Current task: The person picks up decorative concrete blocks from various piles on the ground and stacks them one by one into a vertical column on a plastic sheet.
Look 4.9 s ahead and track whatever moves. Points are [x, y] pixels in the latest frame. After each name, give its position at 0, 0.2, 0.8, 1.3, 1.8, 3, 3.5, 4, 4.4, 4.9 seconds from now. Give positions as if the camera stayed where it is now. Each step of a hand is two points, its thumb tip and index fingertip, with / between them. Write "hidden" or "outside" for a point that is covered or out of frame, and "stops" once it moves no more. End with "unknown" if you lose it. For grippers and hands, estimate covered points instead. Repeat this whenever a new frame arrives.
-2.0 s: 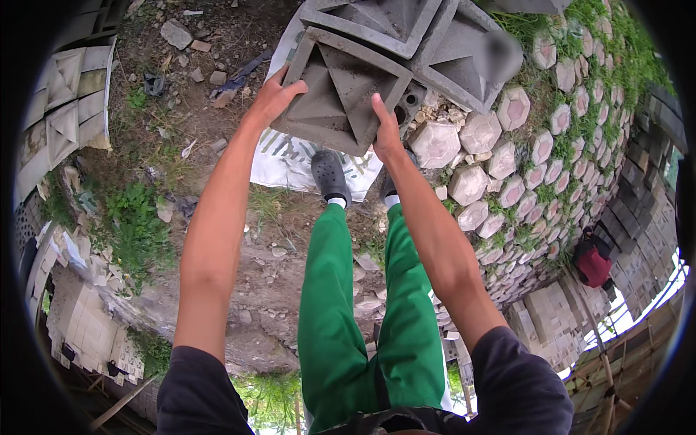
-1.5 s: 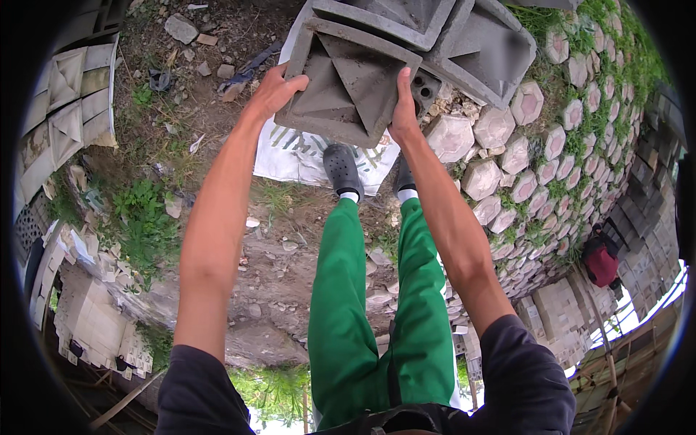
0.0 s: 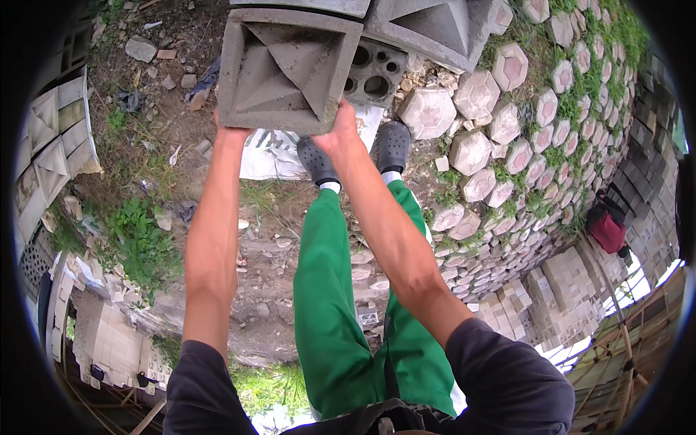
square concrete block with triangular pattern: [288, 70] [285, 66] [285, 66] [288, 67] [283, 65] [272, 72] [300, 62] stops
left hand: [225, 90]/[243, 78] [231, 84]/[251, 78] [248, 9]/[260, 22] [242, 8]/[260, 23] [250, 113]/[278, 109] [286, 104]/[297, 98] [339, 151]/[339, 153] [369, 295]/[351, 301] [522, 278]/[511, 266] [637, 211]/[627, 220]
right hand: [335, 88]/[312, 80] [345, 79]/[320, 77] [320, 72]/[342, 44] [315, 69]/[349, 41] [302, 105]/[338, 89] [303, 113]/[335, 91] [357, 129]/[359, 132] [503, 307]/[485, 309] [554, 323]/[530, 325] [603, 293]/[585, 293]

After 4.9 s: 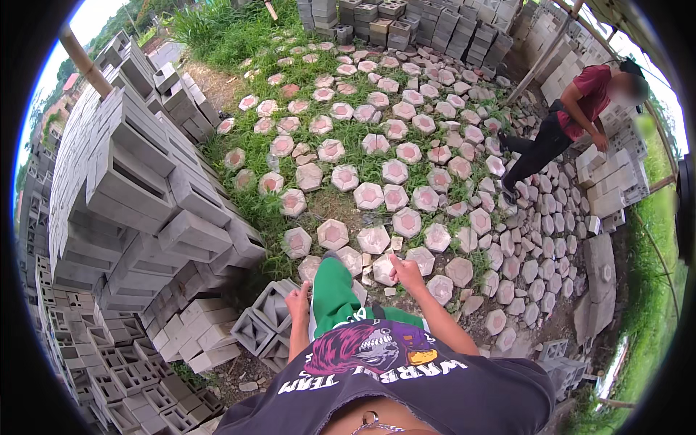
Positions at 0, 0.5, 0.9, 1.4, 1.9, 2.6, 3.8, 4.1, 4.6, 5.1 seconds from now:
left hand: [306, 280]/[305, 294] [267, 204]/[281, 214] [295, 139]/[308, 151] [302, 78]/[305, 87] [311, 38]/[308, 43] [325, 20]/[324, 23] outside outside outside [359, 14]/[355, 19]
right hand: [390, 256]/[390, 273] [383, 197]/[382, 217] [389, 151]/[394, 156] [394, 63]/[392, 71] [378, 52]/[381, 55] [384, 26]/[381, 32] outside [380, 0]/[380, 2] [375, 15]/[377, 18] [369, 15]/[374, 19]

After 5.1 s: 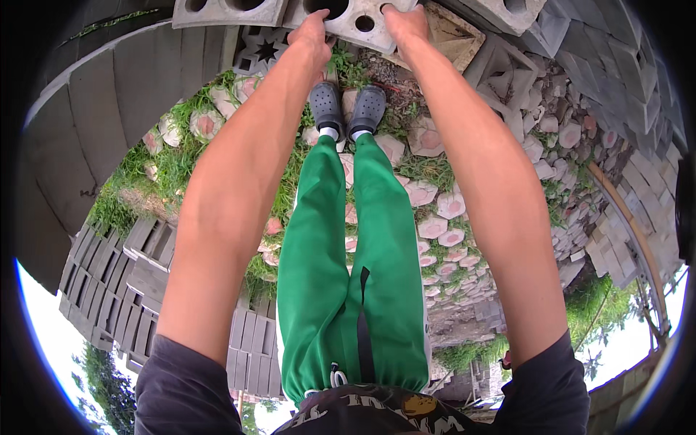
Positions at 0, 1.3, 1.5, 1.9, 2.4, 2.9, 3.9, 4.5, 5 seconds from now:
square concrete block with five round holes: [350, 11] [371, 32] [351, 98] [344, 309] [304, 370] [326, 383] [310, 386] [319, 383] [335, 382]
left hand: [328, 11]/[316, 22] [303, 30]/[323, 39] [290, 98]/[306, 114] [280, 262]/[315, 249] [282, 369]/[282, 352] [338, 383]/[337, 367] [333, 384]/[328, 370] [337, 382]/[333, 369] [353, 377]/[348, 365]
right hand: [383, 9]/[409, 8] [393, 53]/[409, 37] [395, 121]/[403, 102] [403, 299]/[423, 250] [306, 346]/[299, 309] [291, 365]/[297, 359] [285, 376]/[292, 371] [297, 377]/[304, 372] [319, 381]/[325, 374]

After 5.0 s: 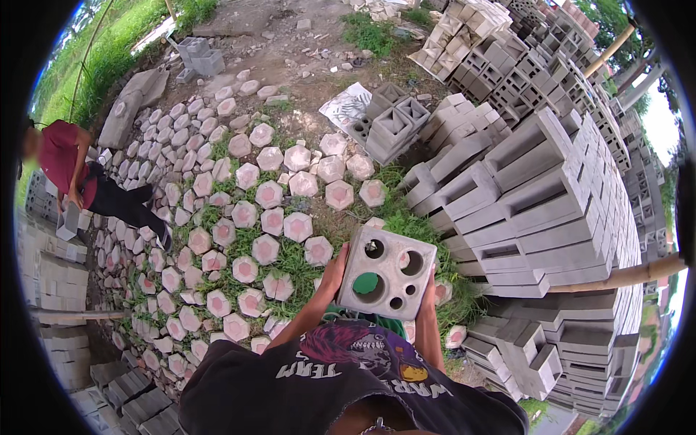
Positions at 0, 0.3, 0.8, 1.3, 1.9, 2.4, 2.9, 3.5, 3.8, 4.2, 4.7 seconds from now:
square concrete block with five round holes: [388, 273] [377, 206] [366, 144] [334, 86] [335, 72] [346, 51] [350, 63] [334, 107] [336, 119] [354, 123] [357, 124]
left hand: [344, 248]/[349, 264] [330, 194]/[341, 215] [320, 138]/[331, 157] [305, 85]/[314, 101] [314, 66]/[323, 76] [329, 48]/[333, 61] [347, 65]/[341, 77] [332, 102]/[325, 111] [332, 118]/[327, 124] [350, 122]/[343, 130] [352, 123]/[348, 127]
right hand: [435, 265]/[415, 258] [419, 196]/[398, 197] [401, 137]/[383, 144] [372, 85]/[357, 95] [366, 85]/[352, 97] [367, 66]/[354, 81] [362, 79]/[348, 88] [342, 125]/[329, 133] [346, 134]/[335, 142] [356, 131]/[356, 141] [359, 133]/[358, 145]

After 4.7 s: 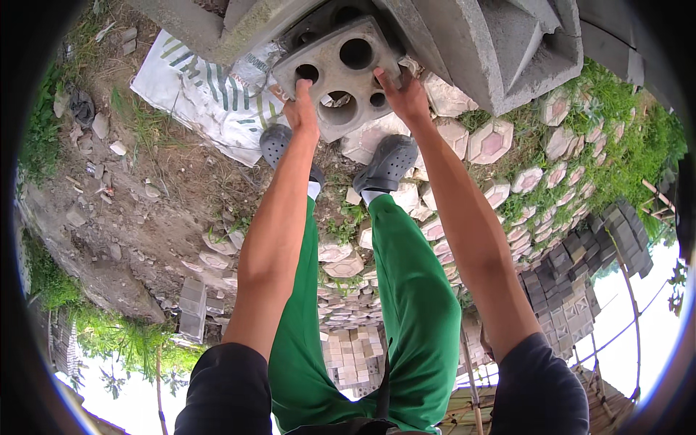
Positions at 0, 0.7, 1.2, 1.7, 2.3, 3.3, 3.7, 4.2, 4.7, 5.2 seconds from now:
square concrete block with five round holes: [340, 77] [348, 67] [350, 45] [350, 48] [354, 45] [354, 45] [354, 45] hidden hidden hidden
left hand: [308, 80]/[303, 81] [312, 70]/[304, 69] [303, 50]/[301, 50] [304, 49]/[294, 64] [320, 147]/[329, 158] outside unknown
right hand: [375, 72]/[399, 71] [386, 87]/[375, 89] [382, 70]/[379, 76] [386, 67]/[364, 70] [373, 138]/[364, 141] outside outside [571, 410]/[575, 384] [549, 370]/[535, 367] [580, 357]/[575, 355]

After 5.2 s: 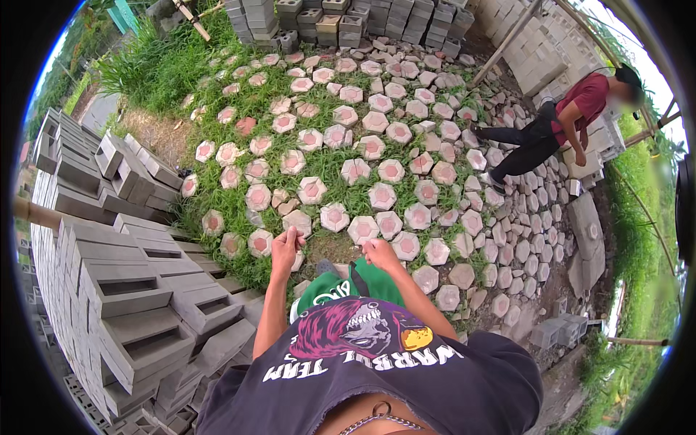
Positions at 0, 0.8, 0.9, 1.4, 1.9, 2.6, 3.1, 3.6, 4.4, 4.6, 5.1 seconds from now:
square concrete block with five round holes: [310, 16] [310, 16] [310, 16] [310, 16] [310, 16] [310, 16] [310, 16] [310, 16] [292, 13] [294, 13] [305, 18]
left hand: [295, 228]/[304, 236] [290, 113]/[283, 122] [290, 107]/[286, 117] [298, 59]/[302, 66] [292, 41]/[293, 43] [301, 13]/[302, 17] [285, 6]/[285, 11] [284, 9]/[280, 17] [284, 14]/[280, 19] [286, 14]/[283, 19] [296, 20]/[289, 27]
right hand: [362, 244]/[366, 254] [353, 107]/[363, 120] [354, 101]/[362, 113] [350, 72]/[352, 77] [340, 46]/[343, 53] [354, 10]/[356, 14] [341, 12]/[342, 16] [310, 8]/[312, 12] [299, 9]/[302, 13] [301, 11]/[302, 14] [314, 13]/[316, 16]

